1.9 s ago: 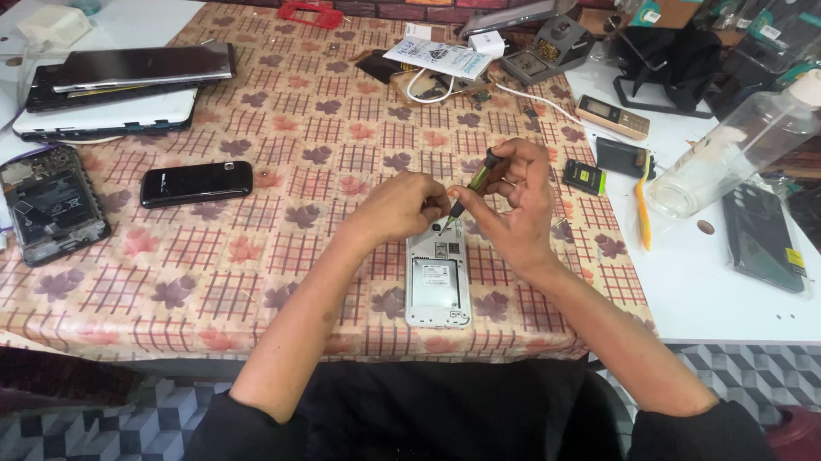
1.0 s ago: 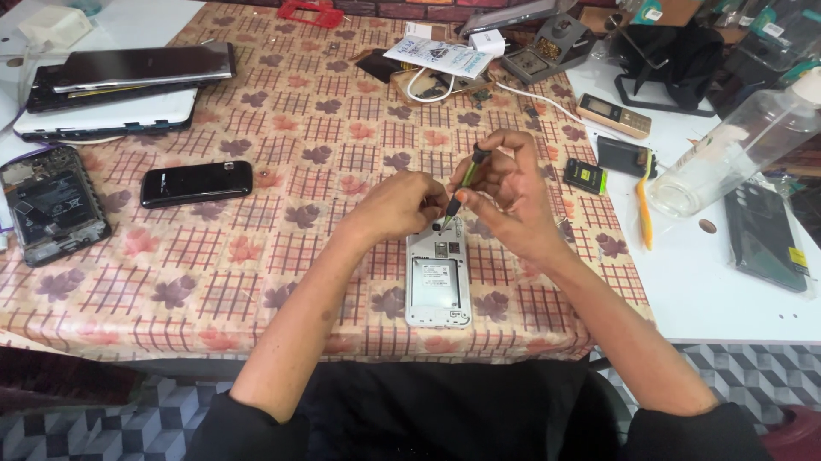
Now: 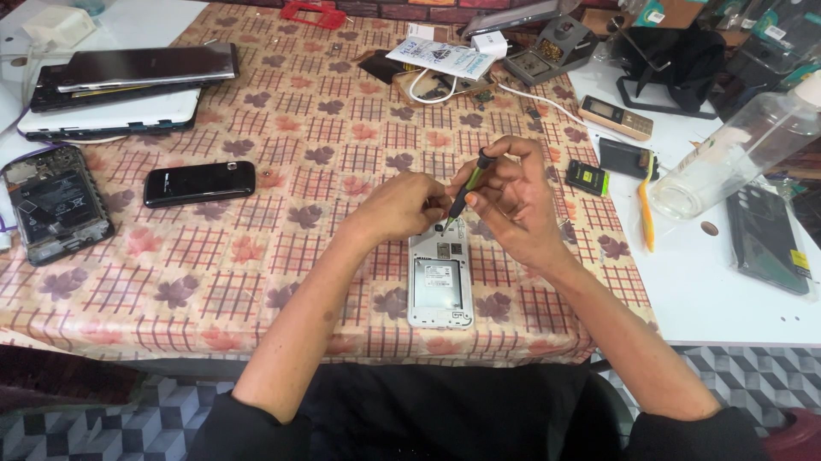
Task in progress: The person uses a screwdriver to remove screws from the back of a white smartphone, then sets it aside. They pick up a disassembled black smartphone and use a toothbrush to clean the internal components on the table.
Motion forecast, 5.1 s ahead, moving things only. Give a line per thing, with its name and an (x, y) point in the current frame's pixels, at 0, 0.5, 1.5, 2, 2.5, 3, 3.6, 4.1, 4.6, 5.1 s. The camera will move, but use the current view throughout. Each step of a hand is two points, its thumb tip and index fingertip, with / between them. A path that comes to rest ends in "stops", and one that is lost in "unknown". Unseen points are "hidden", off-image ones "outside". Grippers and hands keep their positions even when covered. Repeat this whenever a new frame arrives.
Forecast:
black and green screwdriver: (470, 187) (466, 186) (521, 193) (579, 217) (455, 192) (455, 191) (485, 180) (487, 181) (496, 175) (490, 178)
left hand: (438, 215)/(441, 212) (439, 216)/(442, 210) (485, 236)/(492, 222) (533, 253)/(543, 235) (425, 238)/(435, 220) (416, 248)/(424, 240) (423, 238)/(435, 231) (431, 244)/(453, 234) (424, 239)/(436, 231) (421, 243)/(435, 233)
right hand: (469, 195)/(491, 153) (455, 208)/(484, 159) (517, 208)/(552, 171) (577, 228)/(616, 197) (451, 209)/(478, 155) (449, 206)/(479, 155) (475, 195)/(520, 139) (476, 198)/(515, 142) (486, 192)/(529, 137) (478, 192)/(519, 140)

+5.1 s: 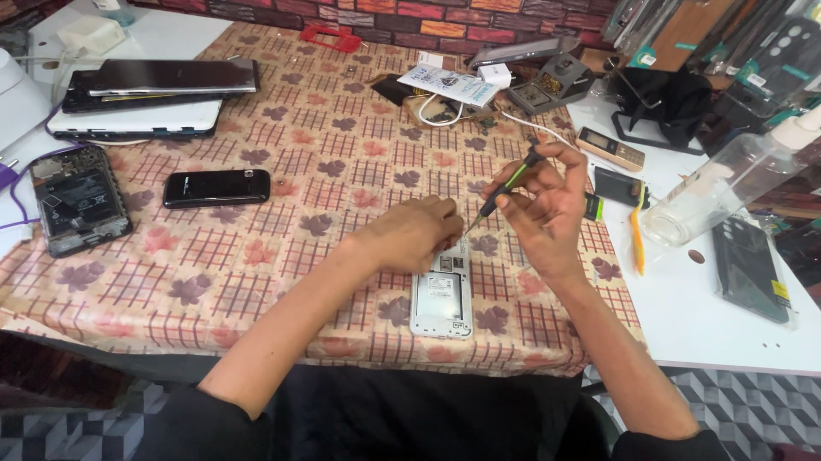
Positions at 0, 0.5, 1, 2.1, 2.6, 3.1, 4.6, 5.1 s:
black and green screwdriver: (508, 184) (473, 201) (469, 204) (470, 203) (472, 201) (477, 198) (470, 207) (474, 205)
right hand: (496, 198)/(537, 151) (466, 214)/(493, 168) (462, 217)/(489, 170) (471, 213)/(492, 170) (472, 214)/(493, 173) (476, 210)/(500, 169) (467, 218)/(492, 176) (469, 218)/(496, 176)

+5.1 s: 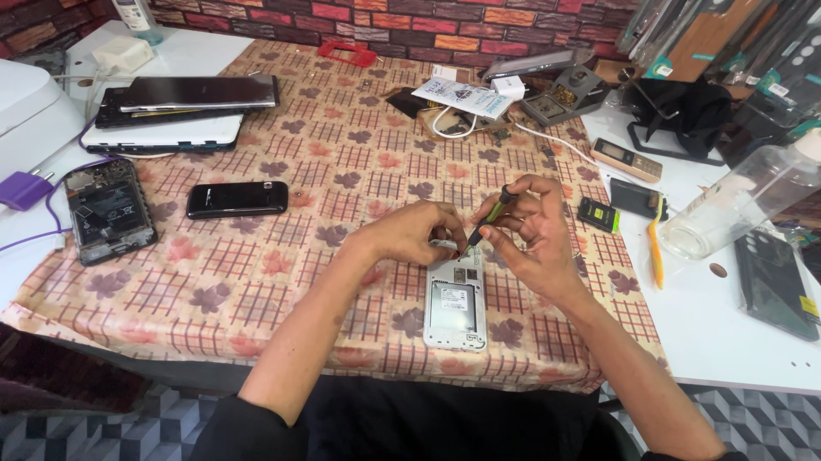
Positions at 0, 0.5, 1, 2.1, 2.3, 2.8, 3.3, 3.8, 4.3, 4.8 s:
black and green screwdriver: (490, 218) (492, 216) (511, 202) (495, 234) (502, 237) (491, 247) (490, 247) (492, 246) (486, 246) (485, 243)
left hand: (448, 259)/(460, 252) (447, 259)/(460, 252) (427, 244)/(449, 227) (454, 287)/(459, 233) (456, 282)/(468, 233) (459, 295)/(473, 238) (458, 294)/(469, 238) (453, 296)/(475, 231) (446, 297)/(467, 239) (445, 296)/(464, 234)
right hand: (486, 231)/(513, 189) (488, 230)/(516, 189) (502, 213)/(543, 174) (484, 246)/(485, 205) (478, 265)/(485, 231) (479, 297)/(479, 248) (480, 298)/(469, 242) (479, 295)/(470, 236) (478, 291)/(470, 242) (477, 287)/(475, 238)

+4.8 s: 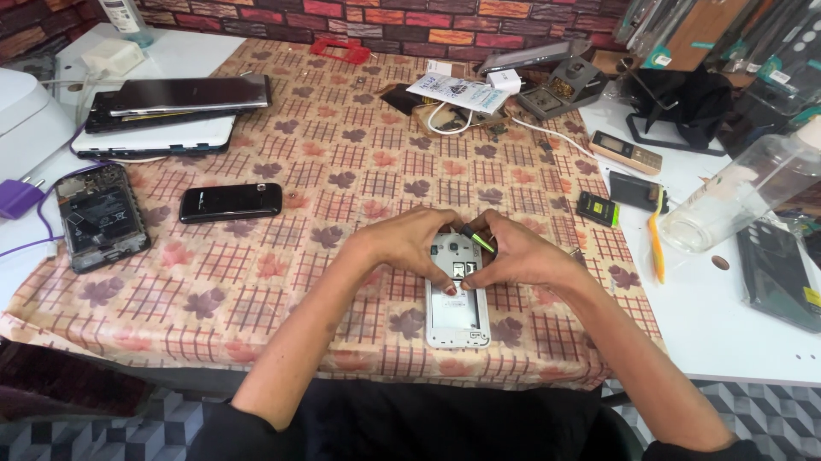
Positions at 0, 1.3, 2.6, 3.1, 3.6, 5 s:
black and green screwdriver: (481, 241) (492, 239) (537, 236) (625, 190) (553, 219) (497, 300)
white plastic phone back frame: (458, 282) (465, 278) (519, 244) (567, 201) (466, 223) (460, 283)
left hand: (441, 295)/(460, 232) (454, 285)/(461, 231) (460, 234)/(463, 220) (471, 193)/(482, 168) (454, 188)/(470, 158) (433, 248)/(442, 231)
right hand: (474, 286)/(472, 236) (474, 280)/(478, 230) (523, 257)/(523, 240) (599, 188)/(597, 179) (539, 204)/(532, 189) (490, 355)/(469, 308)

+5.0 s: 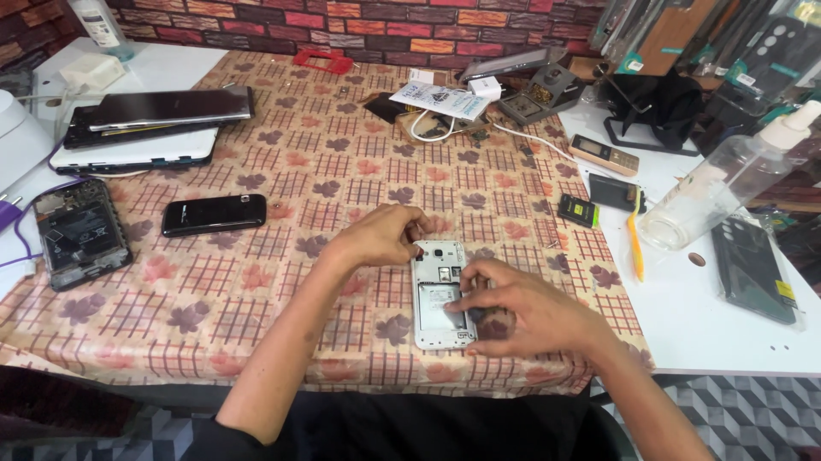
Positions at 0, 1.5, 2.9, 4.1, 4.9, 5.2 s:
black and green screwdriver: (477, 302) (508, 219) (509, 219) (514, 221) (508, 248) (503, 251)
white smartphone body: (443, 296) (447, 279) (464, 273) (466, 264) (448, 229) (447, 228)
white plastic phone back frame: (443, 287) (446, 269) (463, 265) (466, 256) (445, 221) (444, 220)
left hand: (414, 254)/(423, 236) (473, 242)/(444, 215) (466, 218)/(464, 240) (470, 233)/(468, 249) (443, 196)/(449, 212) (442, 195)/(447, 208)
right hand: (472, 358)/(451, 312) (471, 221)/(475, 236) (489, 214)/(489, 236) (482, 233)/(511, 231) (477, 265)/(494, 266) (470, 266)/(479, 265)

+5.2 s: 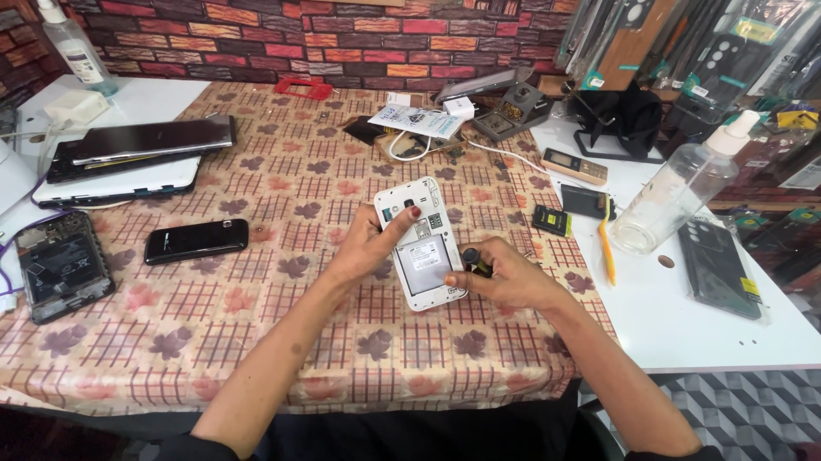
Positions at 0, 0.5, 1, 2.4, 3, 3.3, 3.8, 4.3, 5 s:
black and green screwdriver: (477, 265) (481, 266) (482, 260) (497, 218) (491, 217) (492, 217) (492, 219) (484, 217) (445, 217)
white smartphone body: (422, 246) (421, 236) (424, 225) (417, 306) stops
white plastic phone back frame: (419, 238) (417, 228) (420, 217) (417, 297) stops
left hand: (416, 214)/(423, 226) (407, 204)/(419, 216) (438, 269)/(435, 222) (426, 258)/(437, 254) (441, 272)/(445, 263) (441, 271)/(443, 264) (438, 269)/(443, 261) (422, 256)/(429, 249) (413, 257)/(421, 251)
right hand: (446, 281)/(456, 280) (446, 290)/(452, 287) (448, 282)/(447, 269) (497, 207)/(492, 208) (490, 210)/(489, 208) (488, 212)/(488, 210) (487, 215)/(487, 213) (476, 216)/(476, 212) (437, 212)/(441, 207)

